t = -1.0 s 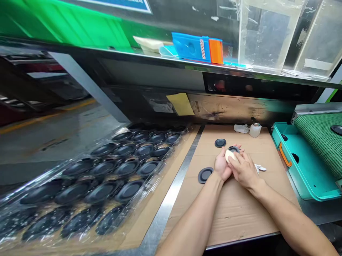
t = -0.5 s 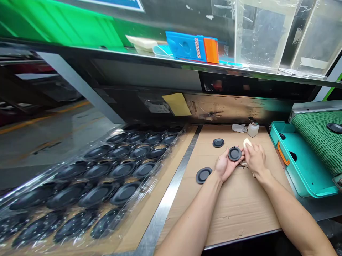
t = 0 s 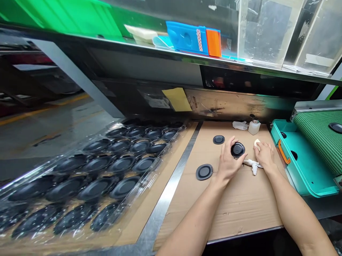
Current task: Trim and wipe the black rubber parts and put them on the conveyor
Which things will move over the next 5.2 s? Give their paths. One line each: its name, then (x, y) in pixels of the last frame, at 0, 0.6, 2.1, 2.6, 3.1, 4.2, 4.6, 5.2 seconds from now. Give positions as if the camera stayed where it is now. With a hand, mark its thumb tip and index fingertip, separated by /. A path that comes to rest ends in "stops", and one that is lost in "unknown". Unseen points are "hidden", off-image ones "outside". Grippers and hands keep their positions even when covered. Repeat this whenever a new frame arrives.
black round rubber part: (238, 149) (237, 153) (219, 140) (211, 140) stops
black round rubber part: (336, 127) (336, 127) (336, 127) (336, 127) (329, 125) (237, 150) stops
cream wiping sponge: (257, 144) (257, 144) (256, 145) (257, 145) hidden (234, 154) (238, 150) (243, 153)
left hand: (246, 153)/(234, 137) (244, 152)/(240, 151) (222, 146)/(224, 138) (261, 125)/(257, 118) (334, 128)/(325, 125) (233, 145)/(240, 142) stops
right hand: (256, 147)/(256, 146) (256, 147)/(257, 144) (254, 149)/(255, 147) (255, 148)/(255, 147) (256, 150)/(254, 147) (235, 154)/(234, 150) (237, 154)/(235, 151) (239, 160)/(240, 149)

